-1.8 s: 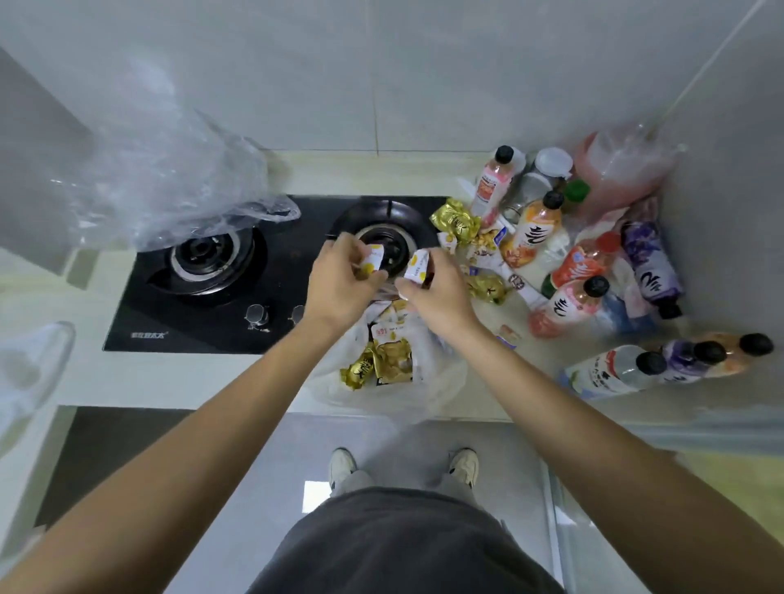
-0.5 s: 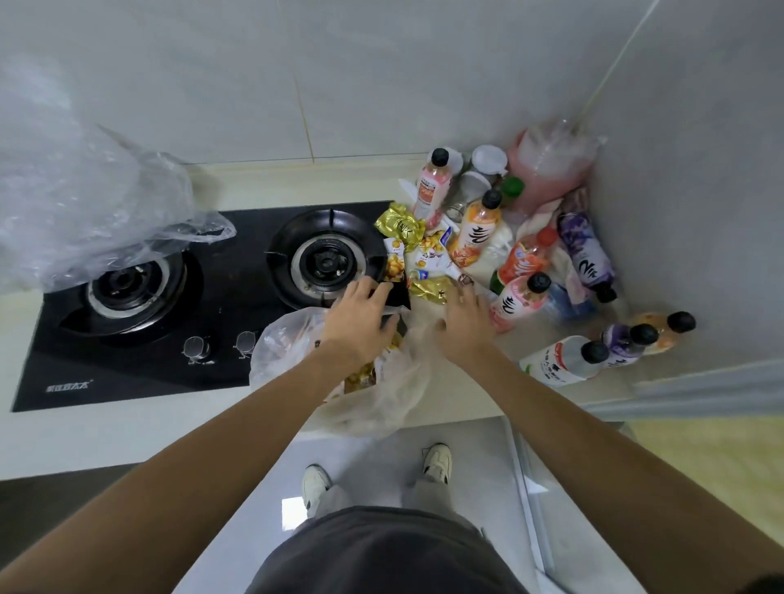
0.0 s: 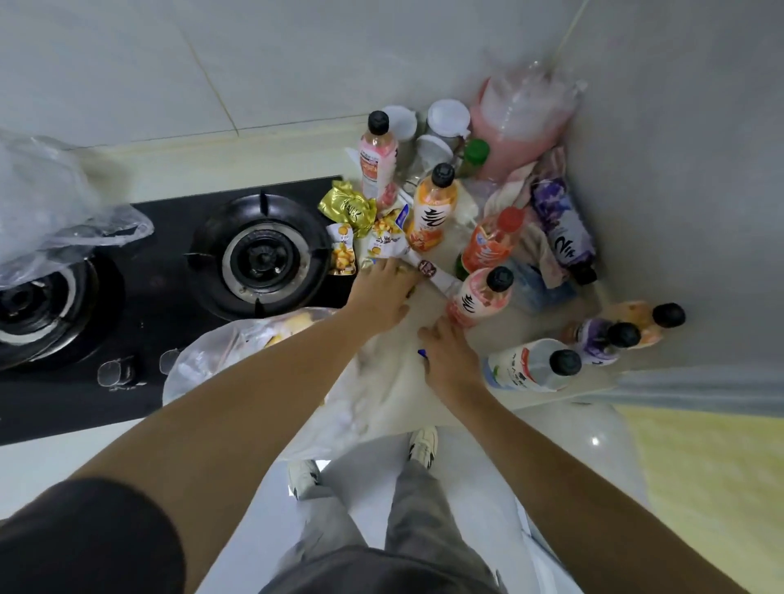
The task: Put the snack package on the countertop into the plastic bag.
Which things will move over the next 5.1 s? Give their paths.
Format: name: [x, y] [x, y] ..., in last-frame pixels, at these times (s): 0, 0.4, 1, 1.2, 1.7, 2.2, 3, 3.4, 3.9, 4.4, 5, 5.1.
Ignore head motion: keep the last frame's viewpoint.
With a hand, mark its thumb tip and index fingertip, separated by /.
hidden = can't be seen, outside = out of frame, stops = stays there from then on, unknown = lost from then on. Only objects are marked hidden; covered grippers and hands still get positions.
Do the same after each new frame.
gold foil snack packet: [388, 284] [397, 276] [238, 358] [261, 382] [264, 389] [267, 395] stops
small snack packet with blue label: [424, 354] [419, 343] [281, 359] [295, 375] [312, 372] stops
white and orange snack packet: [342, 249] [342, 249] [342, 249] [342, 249] [342, 249] [345, 251] [364, 278] [313, 298] [290, 389] hidden hidden hidden
white snack packet with blue label: [377, 250] [377, 250] [377, 250] [377, 250] [377, 250] [372, 271] [398, 297] [366, 297] [320, 376] [320, 409] stops
long white snack sachet: [432, 273] [432, 273] [432, 273] [432, 273] [432, 273] [432, 273] [432, 273] [432, 273] [432, 273] [432, 273] [419, 261] [416, 265]
left hand: [405, 305]/[417, 270] [394, 292]/[391, 262] [247, 376]/[236, 345] [265, 399]/[251, 369] [280, 366]/[267, 346] [341, 273]/[338, 231] [360, 293]/[366, 255] [325, 327]/[311, 280] [295, 426]/[291, 372] [302, 343]/[297, 304] [344, 232]/[346, 189] [346, 230]/[350, 186]
right hand: [431, 367]/[428, 347] [417, 348]/[419, 331] [274, 370]/[275, 348] [282, 392]/[283, 367] [329, 335]/[334, 326] [379, 296]/[368, 268] [398, 309]/[395, 295] [356, 310]/[357, 289] [306, 398]/[309, 381] [358, 323]/[367, 294] [396, 303]/[408, 269] [401, 301]/[407, 271]

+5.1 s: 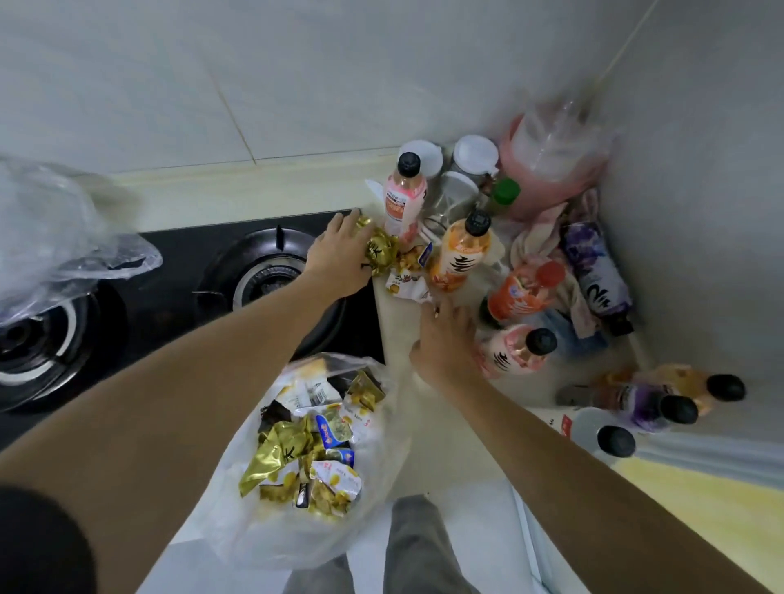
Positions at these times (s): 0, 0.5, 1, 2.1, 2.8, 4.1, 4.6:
large gold foil snack packet: [377, 249] [389, 278] [400, 283] [314, 455] [316, 471] stops
long white snack sachet: [438, 308] [420, 330] [427, 339] [348, 409] [314, 391] [346, 428] [346, 428]
white and yellow nut packet: [407, 277] [407, 277] [407, 277] [407, 277] [407, 277] [402, 298] [405, 301]
left hand: [366, 270]/[372, 224] [382, 289]/[379, 256] [405, 303]/[385, 284] [273, 452]/[268, 462] [252, 427]/[251, 426] [409, 314]/[409, 269] [399, 321]/[405, 291]
right hand: [422, 347]/[429, 314] [417, 341]/[423, 314] [432, 348]/[430, 328] [336, 451]/[331, 448] [312, 434]/[309, 421] [411, 290]/[410, 258] [425, 295]/[418, 275]

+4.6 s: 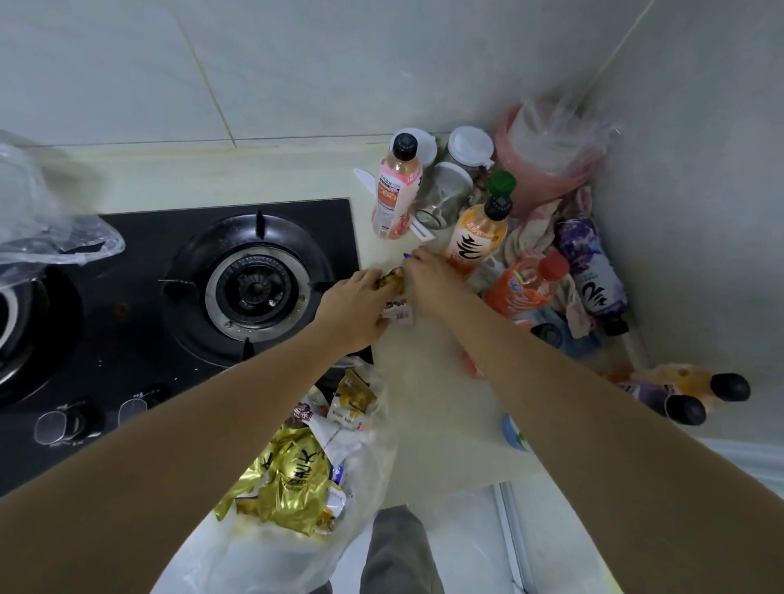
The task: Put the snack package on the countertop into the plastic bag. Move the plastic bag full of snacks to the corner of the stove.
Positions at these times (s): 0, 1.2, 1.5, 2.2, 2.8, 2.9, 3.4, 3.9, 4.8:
translucent plastic bag with red logo: [294, 492] [294, 492] [294, 492] [291, 462] [293, 453] [297, 449] [306, 452] [312, 454] [191, 283]
white and yellow nut packet: [396, 295] [220, 542] [233, 558] [212, 555] [212, 555] [212, 555] [212, 555] [212, 555] hidden
blue and white nut packet: [408, 257] [301, 426] [311, 437] [312, 430] [312, 430] [312, 430] [312, 430] hidden hidden
left hand: [388, 318]/[395, 285] [279, 506]/[247, 443] [273, 533]/[262, 438] [156, 536]/[173, 490] [156, 528]/[178, 477] [195, 518]/[192, 478] [238, 502]/[237, 479] [242, 489]/[208, 520] unknown
right hand: [416, 291]/[408, 270] [304, 460]/[308, 415] [312, 480]/[301, 422] [391, 440]/[378, 430] [348, 453]/[383, 448] [365, 460]/[393, 458] [403, 436]/[415, 459] [394, 438]/[399, 461] unknown

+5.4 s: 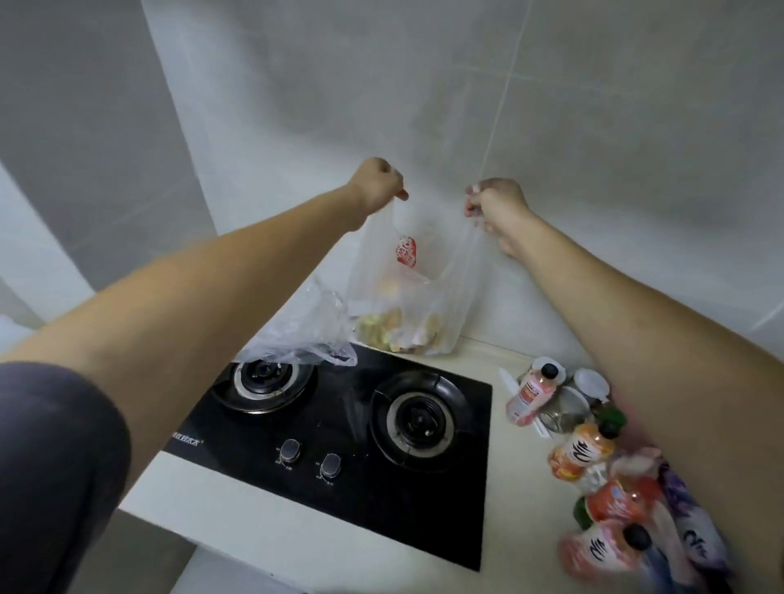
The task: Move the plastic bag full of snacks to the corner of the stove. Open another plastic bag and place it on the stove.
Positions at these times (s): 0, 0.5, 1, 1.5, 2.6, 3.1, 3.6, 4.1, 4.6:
translucent plastic bag with red logo: [410, 294] [386, 315] [387, 303] stops
white bag with green print: [147, 478] [147, 478] [147, 478] [147, 478] outside [277, 483] [415, 497] [422, 496] [416, 497]
left hand: [392, 182]/[398, 187] [371, 236]/[372, 225] [243, 345]/[240, 317] outside outside [214, 491]/[227, 472] [364, 501]/[348, 474] [442, 410]/[439, 375] [420, 426]/[402, 415]
right hand: [472, 200]/[467, 193] [428, 255]/[425, 244] [308, 330]/[316, 307] [60, 447]/[82, 411] [109, 423]/[116, 416] [366, 478]/[362, 480] [497, 501]/[494, 498] [492, 452]/[502, 431] [493, 441]/[499, 435]

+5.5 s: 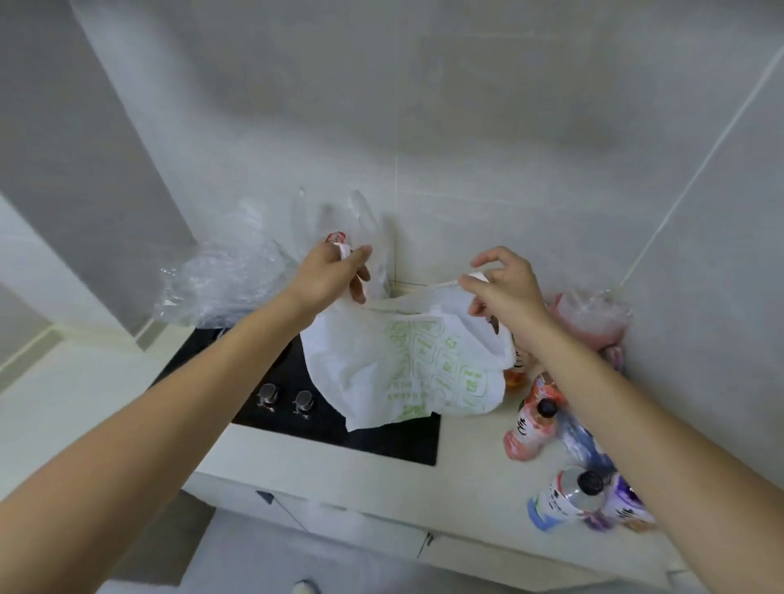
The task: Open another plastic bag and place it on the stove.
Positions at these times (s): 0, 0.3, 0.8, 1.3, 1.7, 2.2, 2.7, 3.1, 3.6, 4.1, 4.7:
white bag with green print: [407, 358] [405, 368] [398, 364] [396, 357] [390, 366] [383, 381] [390, 385] [388, 386] [391, 408] [393, 437] [395, 447]
left hand: [365, 246]/[365, 283] [337, 318]/[320, 327] [350, 366]/[360, 344] [349, 365]/[354, 363] [356, 386]/[359, 384] [347, 382]/[341, 389] [332, 400]/[380, 385] [345, 421]/[377, 370] [335, 450]/[368, 393] [340, 474]/[359, 424] [364, 464]/[375, 428]
right hand: [463, 280]/[473, 270] [483, 321]/[471, 311] [462, 364]/[459, 335] [472, 375]/[489, 346] [473, 381]/[451, 360] [449, 396]/[456, 381] [467, 403]/[478, 396] [459, 415]/[457, 358] [456, 451]/[437, 413] [449, 462]/[450, 407] [439, 472]/[465, 475]

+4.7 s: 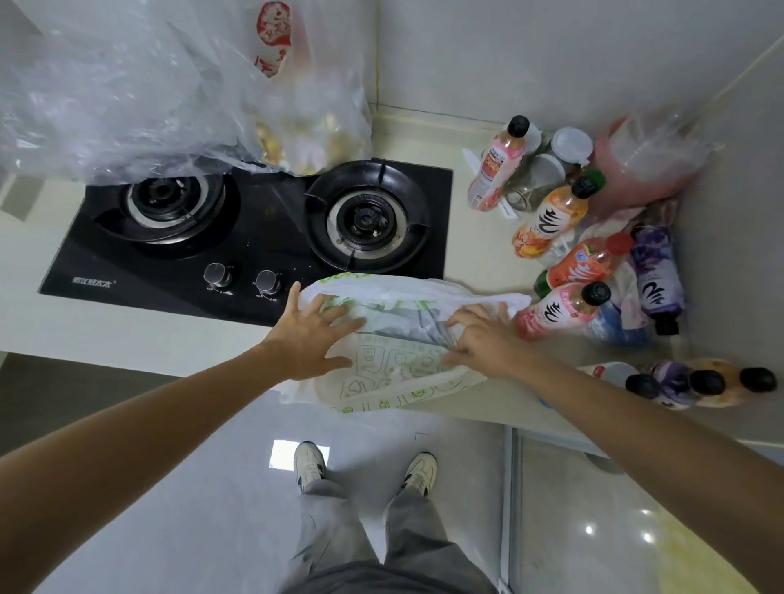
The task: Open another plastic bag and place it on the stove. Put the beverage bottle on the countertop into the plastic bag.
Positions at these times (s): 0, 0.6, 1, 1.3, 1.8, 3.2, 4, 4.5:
white bag with green print: [392, 343] [399, 338] [404, 341] [408, 339] [415, 335] [430, 370] stops
pink drink bottle with black cap: [559, 310] [559, 310] [559, 310] [559, 310] [559, 310] [573, 326] [398, 358] [476, 374]
white and blue drink bottle: [609, 378] [609, 378] [609, 378] [609, 378] [609, 378] [613, 400] [480, 359] [556, 383]
left hand: [353, 360]/[364, 315] [365, 354]/[350, 326] [366, 362]/[363, 312] [352, 356]/[362, 313] [370, 346]/[376, 300] [597, 305]/[592, 288] [411, 337]/[395, 327] [497, 360]/[482, 345]
right hand: [443, 361]/[474, 365] [449, 379]/[452, 321] [452, 360]/[454, 312] [460, 354]/[452, 293] [450, 348]/[457, 281] [616, 377]/[651, 385] [475, 341]/[506, 336] [558, 369]/[585, 364]

